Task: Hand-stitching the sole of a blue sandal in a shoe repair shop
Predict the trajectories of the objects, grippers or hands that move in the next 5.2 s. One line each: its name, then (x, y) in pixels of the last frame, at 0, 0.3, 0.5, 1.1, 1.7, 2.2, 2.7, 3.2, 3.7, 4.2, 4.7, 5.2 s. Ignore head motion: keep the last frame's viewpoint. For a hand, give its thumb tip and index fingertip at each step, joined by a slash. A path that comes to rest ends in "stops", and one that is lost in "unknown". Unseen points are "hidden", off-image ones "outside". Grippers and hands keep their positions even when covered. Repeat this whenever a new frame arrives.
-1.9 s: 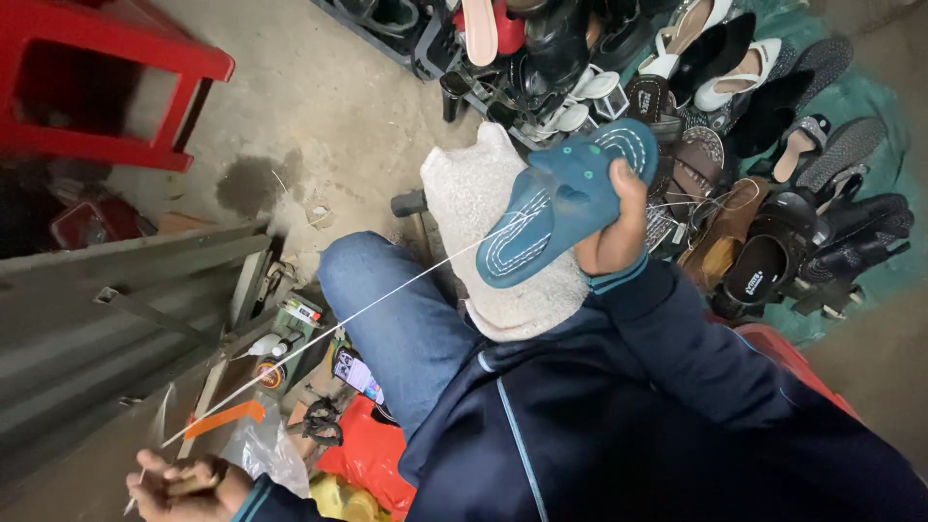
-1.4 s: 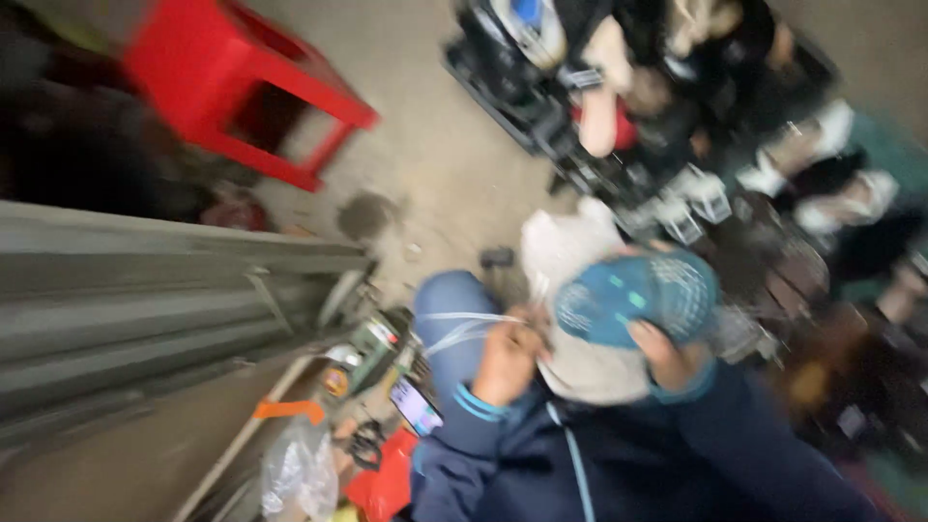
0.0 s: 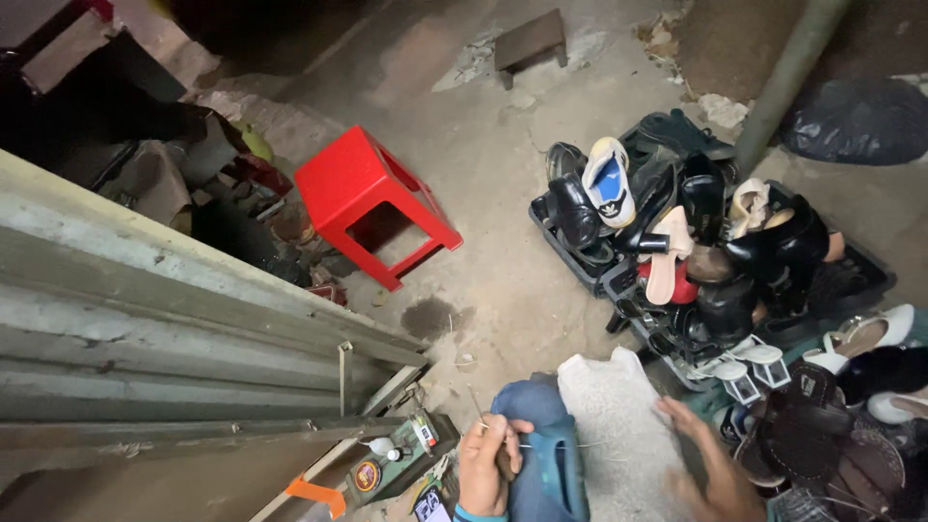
blue sandal with white stitching: (551, 473) (555, 471) (549, 481) (648, 416) (676, 448) (671, 454) (672, 451) (671, 455) (677, 450) (668, 457) (672, 449) (664, 452)
stitching awl: (483, 421) (482, 416) (470, 421) (458, 454) (583, 493) (615, 484) (619, 473) (624, 473) (624, 474) (620, 476) (617, 472) (614, 461)
white thread: (534, 441) (527, 439) (512, 446) (527, 428) (564, 431) (570, 429) (572, 427) (571, 431) (573, 432) (572, 434) (571, 432) (570, 427)
left hand: (504, 418)/(510, 440) (501, 416)/(505, 432) (489, 416)/(494, 434) (473, 468)/(462, 445) (576, 510)/(587, 485) (615, 497)/(631, 475) (611, 486)/(628, 478) (607, 482)/(630, 481) (610, 482)/(629, 480) (610, 481)/(627, 481) (604, 480)/(620, 475) (600, 474)/(611, 470)
right hand: (659, 448)/(660, 405) (579, 515)/(574, 416) (553, 519)/(541, 430) (692, 428)/(673, 412) (746, 394)/(669, 399) (732, 397)/(662, 404) (722, 385)/(656, 389) (710, 381)/(651, 389) (717, 374)/(659, 386) (709, 380)/(666, 393) (708, 374)/(654, 386) (706, 385)/(665, 384)

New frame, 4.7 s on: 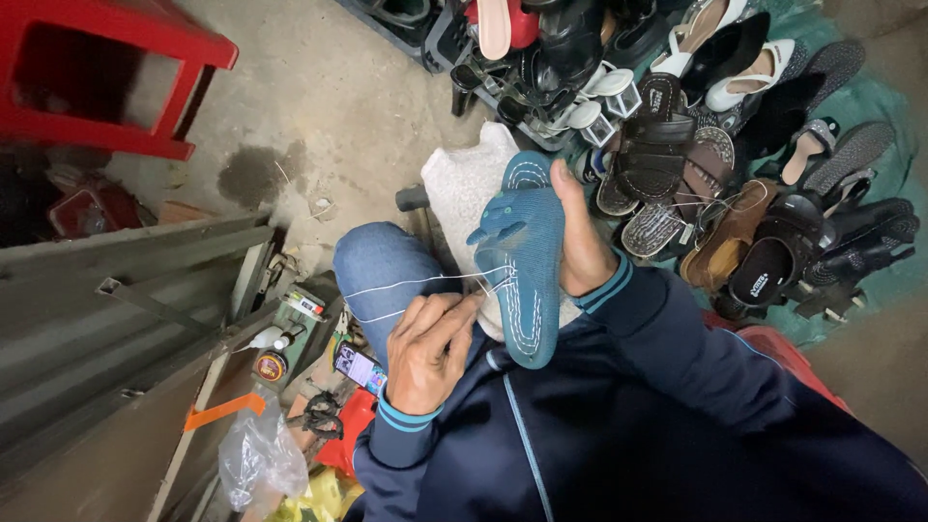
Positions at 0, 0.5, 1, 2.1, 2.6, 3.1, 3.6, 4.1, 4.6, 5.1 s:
blue sandal with white stitching: (526, 258) (522, 254) (521, 255) (615, 171) (565, 231) (452, 303) (436, 301) (503, 266) (446, 303) (505, 246)
stitching awl: (480, 299) (474, 289) (478, 296) (167, 453) (428, 285) (310, 347) (301, 320) (339, 292) (347, 317) (322, 331)
white thread: (420, 280) (418, 274) (420, 275) (371, 322) (361, 313) (371, 304) (370, 288) (419, 272) (397, 292) (402, 276)
left hand: (469, 313)/(484, 301) (463, 309)/(474, 299) (471, 308)/(481, 299) (149, 435)/(162, 433) (441, 278)/(452, 262) (328, 328)/(352, 333) (317, 299)/(337, 317) (364, 277)/(379, 295) (356, 290)/(367, 307) (343, 324)/(348, 325)
right hand: (549, 154)/(495, 189) (552, 162)/(510, 176) (551, 162)/(510, 179) (720, 131)/(620, 132) (548, 208)/(549, 141) (464, 362)/(445, 252) (531, 251)/(534, 281) (565, 171)/(564, 191) (460, 335)/(435, 310) (545, 222)/(543, 195)

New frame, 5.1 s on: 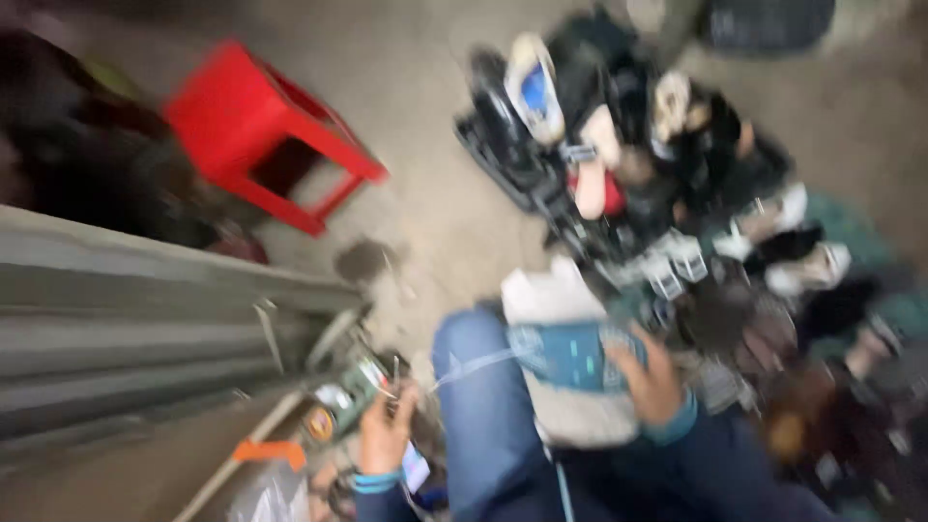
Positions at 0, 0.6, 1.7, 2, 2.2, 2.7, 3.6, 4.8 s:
blue sandal with white stitching: (574, 357) (614, 341) (601, 350) (607, 346) (618, 338) (638, 328) (562, 361) (491, 392)
stitching awl: (393, 394) (403, 434) (559, 351) (525, 353) (417, 357) (430, 358) (451, 359) (420, 361)
white thread: (473, 365) (494, 360) (502, 354) (500, 343) (498, 344) (426, 395) (485, 355) (466, 349)
left hand: (413, 393)/(414, 397) (409, 448)/(411, 434) (556, 363)/(569, 342) (524, 363)/(521, 343) (430, 363)/(422, 350) (268, 438)/(287, 450) (448, 356)/(467, 367) (434, 338)/(446, 354)
right hand: (614, 343)/(613, 322) (670, 331)/(659, 333) (657, 338)/(645, 329) (660, 334)/(646, 328) (673, 328)/(660, 334) (695, 320)/(680, 321) (595, 360)/(592, 325) (511, 413)/(484, 380)

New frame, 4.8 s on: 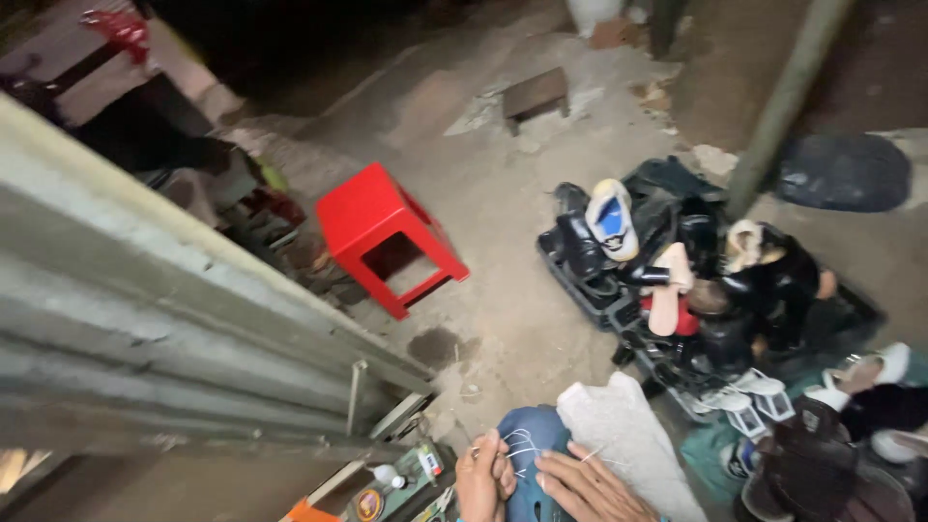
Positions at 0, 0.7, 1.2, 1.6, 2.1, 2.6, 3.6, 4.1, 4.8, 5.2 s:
blue sandal with white stitching: (545, 496) (639, 462) (652, 463) (655, 466) (653, 463) (659, 462) (649, 475) (669, 460) (592, 501) (582, 492)
stitching awl: (476, 452) (452, 479) (548, 493) (586, 465) (577, 448) (458, 446) (429, 500) outside (488, 463) (476, 444)
white thread: (522, 449) (508, 448) (515, 439) (519, 433) (524, 445) (541, 450) (514, 481) (500, 484) (518, 459) (654, 466)
left hand: (493, 431)/(502, 451) (476, 487)/(453, 472) (535, 507)/(547, 490) (579, 479)/(593, 460) (569, 465)/(578, 442) (473, 455)/(463, 433) (435, 514)/(396, 480) (397, 514)/(390, 509) (480, 450)/(500, 458) (486, 437)/(494, 463)
right hand: (566, 514)/(542, 473) (619, 511)/(651, 430) (630, 508)/(660, 431) (631, 506)/(667, 432) (629, 505)/(663, 431) (637, 501)/(666, 432) (630, 521)/(661, 443) (651, 506)/(681, 431) outside/(598, 448) (784, 449)/(782, 458)

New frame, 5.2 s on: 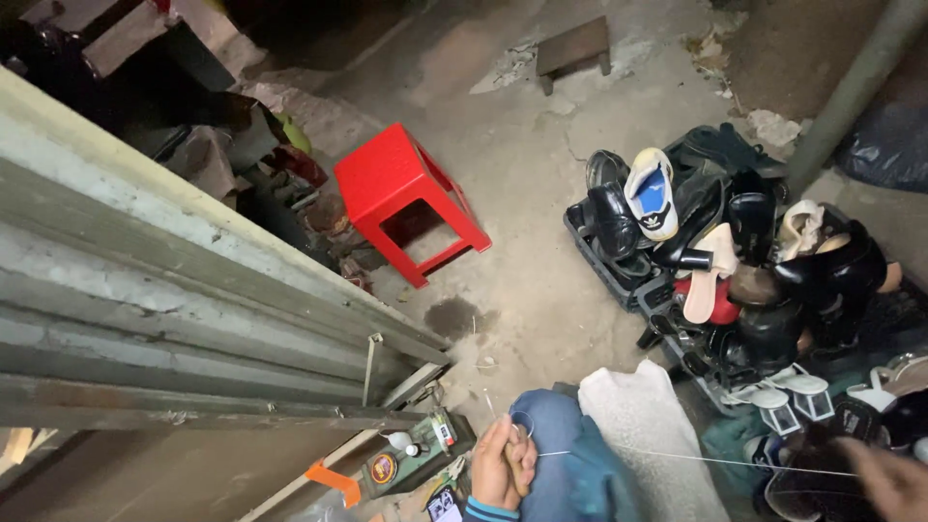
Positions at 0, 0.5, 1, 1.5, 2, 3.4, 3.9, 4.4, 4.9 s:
blue sandal with white stitching: (602, 476) (562, 464) (672, 455) (718, 442) (734, 477) (570, 492) (569, 492) (598, 494) (619, 494)
stitching awl: (496, 421) (474, 418) (474, 447) outside (626, 462) (516, 428) (519, 438) (550, 445) (562, 444)
white thread: (682, 457) (521, 449) (550, 440) (548, 444) (557, 439) (618, 447) (595, 454) (662, 459) (621, 440)
left hand: (506, 414)/(513, 440) (489, 409)/(495, 435) (489, 452)/(490, 436) outside (633, 470)/(631, 451) (514, 419)/(527, 446) (520, 432)/(535, 453) (553, 432)/(566, 454) (570, 430)/(581, 445)
right hand: (829, 452)/(824, 459) (630, 503)/(615, 449) (649, 419)/(641, 431) (705, 496)/(713, 459) outside/(733, 470) (632, 506)/(625, 469) (614, 465)/(623, 469) (696, 423)/(692, 434) outside/(663, 448)

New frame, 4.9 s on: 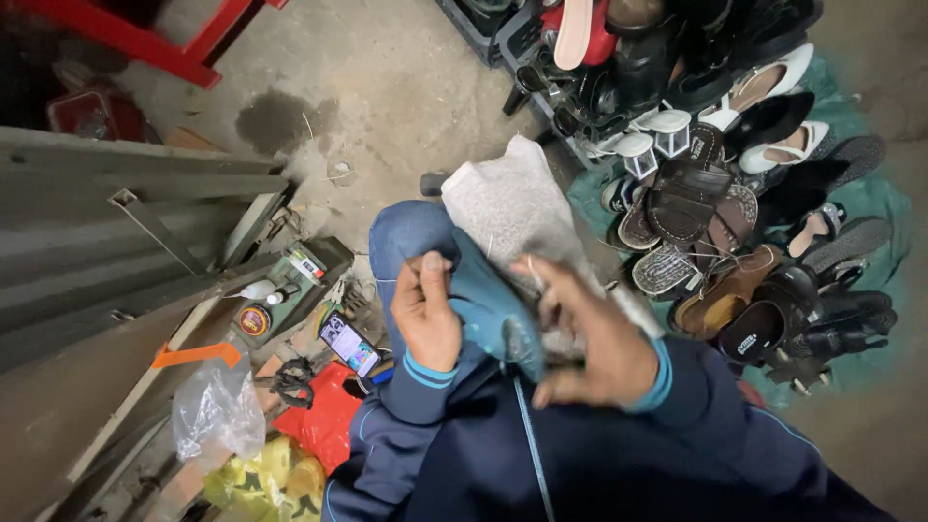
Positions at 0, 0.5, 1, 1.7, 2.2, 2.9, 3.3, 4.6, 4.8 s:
blue sandal with white stitching: (493, 304) (527, 287) (551, 260) (553, 262) (551, 263) (563, 257) (598, 237) (526, 292) (454, 314)
stitching awl: (426, 273) (437, 303) (397, 305) (476, 275) (481, 268) (232, 327) (174, 466) (381, 270) (355, 271)
white thread: (490, 249) (392, 284) (437, 278) (417, 270) (418, 268) (391, 281) (380, 301) (544, 247) (499, 259)
left hand: (432, 256)/(448, 267) (452, 277)/(461, 303) (422, 288)/(414, 271) (473, 293)/(492, 264) (472, 284)/(488, 255) (268, 314)/(242, 295) (170, 437)/(196, 434) (397, 255)/(406, 280) (375, 255)/(387, 276)
right hand: (522, 375)/(534, 254) (549, 266)/(549, 286) (605, 238)/(603, 261) (617, 260)/(619, 267) (612, 272)/(624, 262) (621, 272)/(622, 252) (658, 241)/(650, 219) (641, 173)/(621, 166) (564, 279)/(557, 231)

